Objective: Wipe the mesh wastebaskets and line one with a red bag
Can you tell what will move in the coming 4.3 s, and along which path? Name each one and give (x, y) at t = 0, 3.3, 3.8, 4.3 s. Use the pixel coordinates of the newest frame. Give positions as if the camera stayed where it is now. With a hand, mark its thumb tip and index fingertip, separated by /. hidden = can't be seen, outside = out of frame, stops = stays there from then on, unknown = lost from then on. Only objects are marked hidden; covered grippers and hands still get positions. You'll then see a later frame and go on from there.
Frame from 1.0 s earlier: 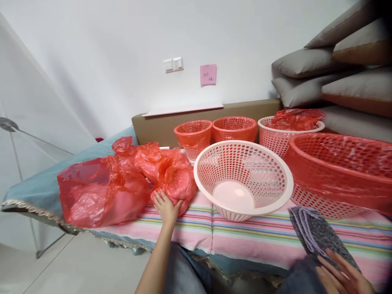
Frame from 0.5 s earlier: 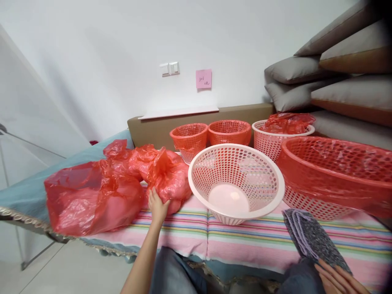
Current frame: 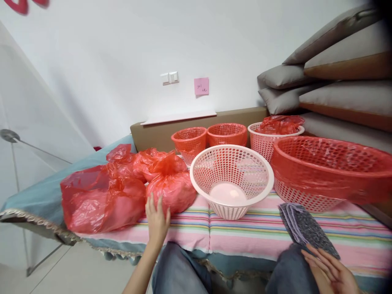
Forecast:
gray cloth with purple trim: (307, 230) (304, 233) (247, 268) (249, 276)
right hand: (309, 260)/(315, 252) (323, 245)/(310, 237) (298, 289)/(291, 260) (269, 278)/(274, 283)

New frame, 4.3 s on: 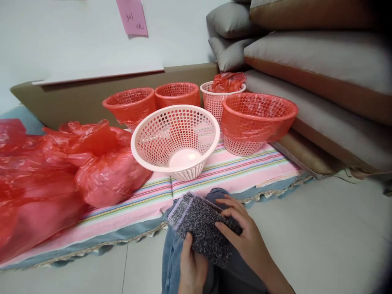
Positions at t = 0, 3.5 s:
pale pink mesh wastebasket: (177, 142) (211, 197)
gray cloth with purple trim: (202, 227) (189, 197)
left hand: (192, 231)/(193, 223) (233, 151)/(225, 165)
right hand: (217, 221)/(221, 222) (185, 201)/(181, 185)

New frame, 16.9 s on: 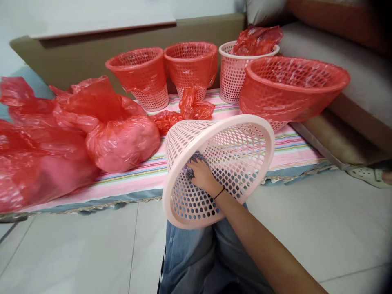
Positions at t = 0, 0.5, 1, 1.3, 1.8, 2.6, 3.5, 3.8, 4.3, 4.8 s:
pale pink mesh wastebasket: (216, 169) (214, 169) (216, 169) (217, 171) (218, 172) (223, 168) (228, 171) (227, 173) (222, 177) (222, 174)
gray cloth with purple trim: (195, 164) (194, 163) (193, 165) (193, 166) (208, 191) (199, 158) (208, 192) (211, 203) (216, 217) (223, 207)
right hand: (192, 176)/(186, 166) (192, 176)/(186, 165) (192, 177)/(186, 167) (193, 177)/(185, 167) (222, 212)/(201, 194) (208, 168)/(196, 150) unknown

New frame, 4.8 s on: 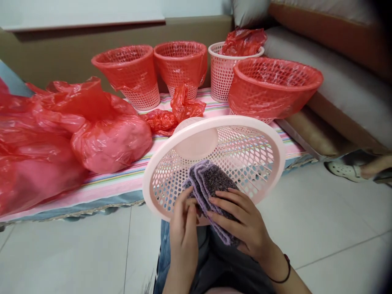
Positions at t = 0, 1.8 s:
right hand: (226, 224)/(207, 213) (212, 197)/(208, 182)

